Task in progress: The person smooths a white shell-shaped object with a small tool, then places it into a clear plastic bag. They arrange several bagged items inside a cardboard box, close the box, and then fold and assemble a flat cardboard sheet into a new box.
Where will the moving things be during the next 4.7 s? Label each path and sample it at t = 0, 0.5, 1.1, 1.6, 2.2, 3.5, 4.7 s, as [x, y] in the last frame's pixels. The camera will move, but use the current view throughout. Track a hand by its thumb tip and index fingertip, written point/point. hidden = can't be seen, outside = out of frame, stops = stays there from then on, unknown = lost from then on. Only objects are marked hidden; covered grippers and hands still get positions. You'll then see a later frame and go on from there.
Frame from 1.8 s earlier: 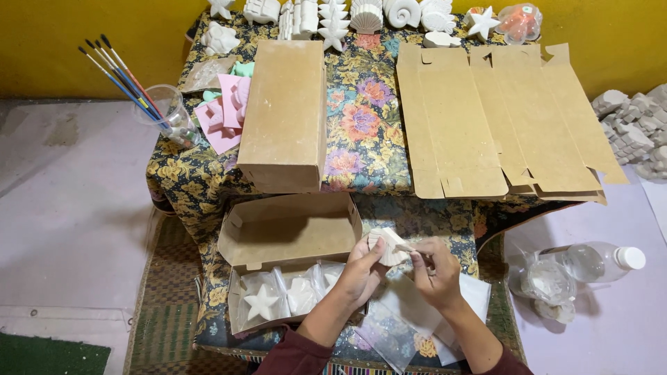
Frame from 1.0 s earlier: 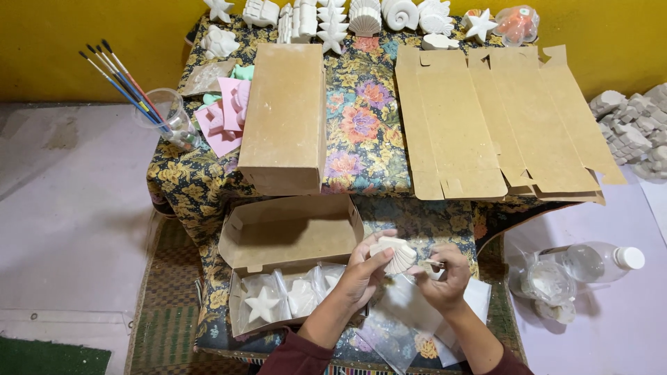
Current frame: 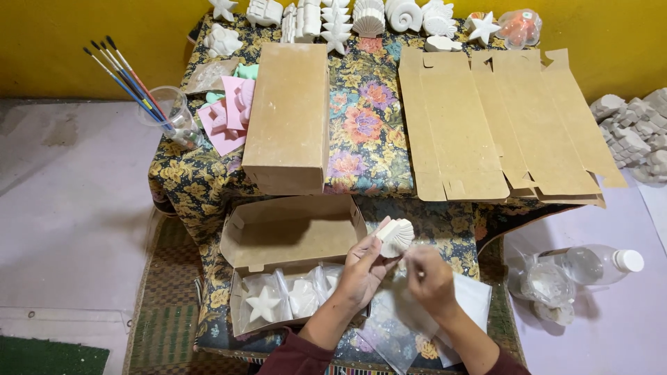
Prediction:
white plaster scallop shell: [395, 237] [393, 234] [394, 235] [395, 234] [387, 230] stops
small thin smoothing tool: [414, 266] [402, 265] [420, 248] [406, 262] [412, 247] [411, 252] [407, 255]
left hand: [381, 241]/[389, 220] [381, 239]/[386, 218] [379, 236]/[390, 225] [382, 239]/[385, 236] [374, 235]/[382, 216] [381, 243]/[378, 213] [382, 240]/[375, 214]
right hand: [409, 258]/[411, 263] [399, 260]/[398, 262] [413, 245]/[415, 249] [403, 254]/[404, 258] [416, 252]/[416, 258] [413, 257]/[414, 258] [411, 260]/[411, 260]

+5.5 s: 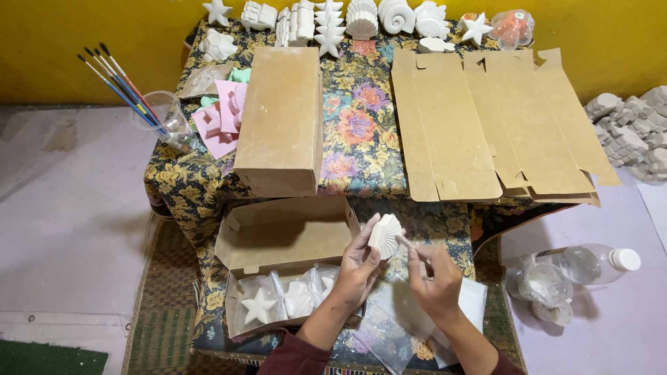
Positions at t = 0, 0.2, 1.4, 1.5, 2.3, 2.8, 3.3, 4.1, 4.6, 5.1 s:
small thin smoothing tool: [412, 247] [410, 249] [412, 246] [413, 248] [409, 249] [409, 251] [407, 254] [405, 254] [406, 257] [352, 307]
left hand: [380, 249]/[378, 218] [379, 249]/[380, 221] [378, 248]/[381, 220] [382, 249]/[387, 223] [378, 248]/[377, 221] [373, 247]/[371, 218] [378, 250]/[376, 223] [384, 253]/[384, 223] [379, 249]/[384, 222] [390, 250]/[393, 225]
right hand: [414, 253]/[415, 254] [412, 253]/[414, 253] [413, 249]/[412, 249] [414, 250]/[413, 249] [409, 255]/[409, 252] [408, 258]/[409, 256] [404, 260]/[406, 256] [404, 259]/[403, 260] [404, 265]/[406, 261] [361, 310]/[361, 305]

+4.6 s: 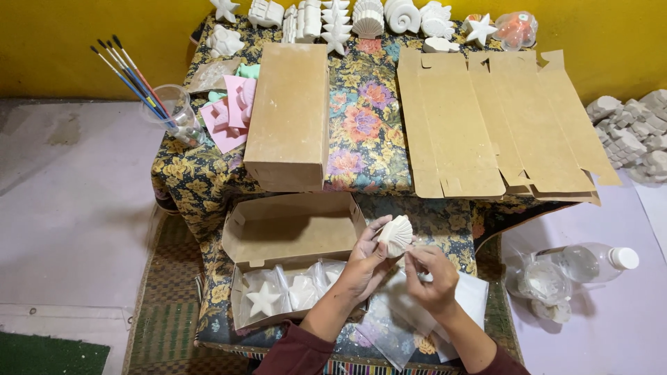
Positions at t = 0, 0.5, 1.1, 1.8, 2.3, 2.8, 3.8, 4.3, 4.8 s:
white plaster scallop shell: [396, 235] [400, 235] [392, 233] [405, 255] [413, 257] stops
small thin smoothing tool: [411, 251] [359, 299] [412, 243] [413, 231] [414, 237] stops
clear plastic bag: [392, 325] [392, 325] [392, 325] [392, 325] [407, 336] [400, 329] [342, 269] [341, 257] [355, 247]
left hand: [385, 242]/[389, 217] [396, 243]/[398, 220] [379, 236]/[386, 213] [403, 252]/[407, 235] [409, 331]/[412, 318] [389, 321]/[393, 308] [348, 301]/[346, 294] [355, 307]/[355, 293] [362, 329]/[367, 315]
right hand: [408, 259]/[411, 255] [367, 302]/[366, 297] [412, 249]/[418, 252] [417, 252]/[409, 234] [419, 259]/[419, 239] [406, 315]/[411, 304] [353, 356]/[352, 358] [363, 305]/[364, 265] [360, 294]/[385, 254]

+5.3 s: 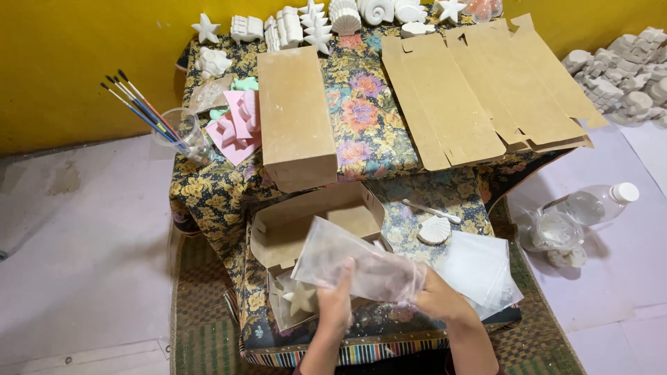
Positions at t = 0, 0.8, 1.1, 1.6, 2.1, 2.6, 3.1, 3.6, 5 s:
white plaster scallop shell: [435, 230] [432, 227] [430, 235] [397, 258] [388, 267] [375, 248] [378, 253] [396, 241] [387, 273]
clear plastic bag: [356, 265] [333, 257] [334, 256] [343, 256] [359, 255] [365, 257] [366, 260] [385, 250] [413, 237]
left hand: [351, 260]/[345, 260] [309, 252]/[305, 247] [311, 251]/[307, 245] [321, 250]/[324, 249] [342, 248]/[326, 245] [375, 262]/[382, 256] [393, 263]/[376, 242] [329, 277]/[362, 257] [377, 255]/[384, 258]
right hand: [387, 295]/[370, 281] [426, 233]/[447, 224] [428, 245]/[447, 225] [404, 266]/[418, 238] [402, 270]/[414, 242] [395, 254]/[396, 229] [402, 250]/[405, 248] [416, 229]/[415, 224] [407, 261]/[404, 265]

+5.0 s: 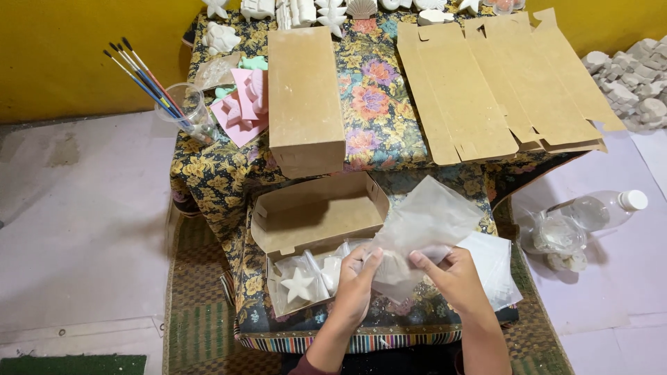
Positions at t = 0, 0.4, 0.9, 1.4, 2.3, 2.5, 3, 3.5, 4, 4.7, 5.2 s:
white plaster scallop shell: [390, 268] [419, 255] [447, 245] [457, 250] hidden hidden hidden hidden hidden hidden [442, 250]
clear plastic bag: [420, 233] [434, 226] [468, 225] [469, 232] [445, 244] [443, 242] [436, 240] [439, 246] [443, 250] [438, 253] [445, 249]
left hand: [381, 250]/[388, 252] [420, 254]/[419, 244] [442, 237]/[437, 235] [441, 235]/[437, 234] [430, 236]/[425, 232] [426, 227]/[421, 221] [432, 236]/[426, 208] [421, 234]/[421, 224] [426, 246]/[425, 243] [422, 250]/[424, 251] [398, 264]/[398, 249]
right hand: [411, 257]/[408, 261] [443, 244]/[438, 239] [476, 231]/[467, 227] [486, 242]/[504, 207] [459, 246]/[458, 242] [463, 239]/[459, 236] [447, 247]/[445, 243] [458, 242]/[449, 232] [448, 250]/[444, 238] [435, 256]/[440, 250] [459, 247]/[463, 254]

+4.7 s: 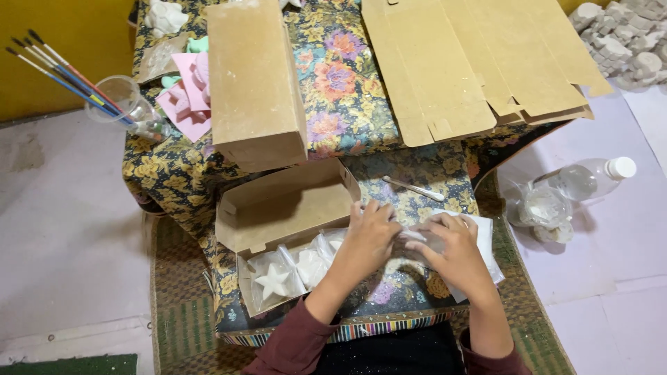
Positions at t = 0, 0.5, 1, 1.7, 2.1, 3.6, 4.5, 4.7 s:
white plaster scallop shell: hidden [415, 236] [288, 263] [260, 264] [240, 279] [297, 265] [330, 251] [312, 258]
clear plastic bag: [413, 237] [418, 234] [288, 261] [260, 262] [236, 279] [291, 258] [330, 246] [314, 253]
open cardboard box with hinged lid: [293, 237] [293, 237] [293, 237] [317, 226] [312, 232] [362, 217] stops
bagged white plaster star: [273, 281] [273, 281] [273, 281] [273, 281] [274, 282] [332, 257] [341, 245] [343, 242]
bagged white plaster figure: [311, 267] [311, 267] [311, 267] [311, 267] [314, 265] hidden hidden [372, 252]
bagged white plaster star: [338, 243] [338, 243] [338, 243] [338, 243] [347, 247] [404, 243] stops
left hand: [396, 235]/[398, 236] [366, 256]/[367, 239] [306, 260]/[304, 252] [273, 259]/[265, 250] [239, 273]/[235, 255] [284, 258]/[285, 246] [300, 255]/[286, 231] [330, 297]/[294, 243]
right hand: [409, 241]/[416, 233] [432, 232]/[436, 239] [311, 262]/[311, 257] [349, 253]/[359, 257] [357, 206]/[358, 199] [359, 246]/[360, 250] [345, 248]/[338, 252] [326, 255]/[321, 256]

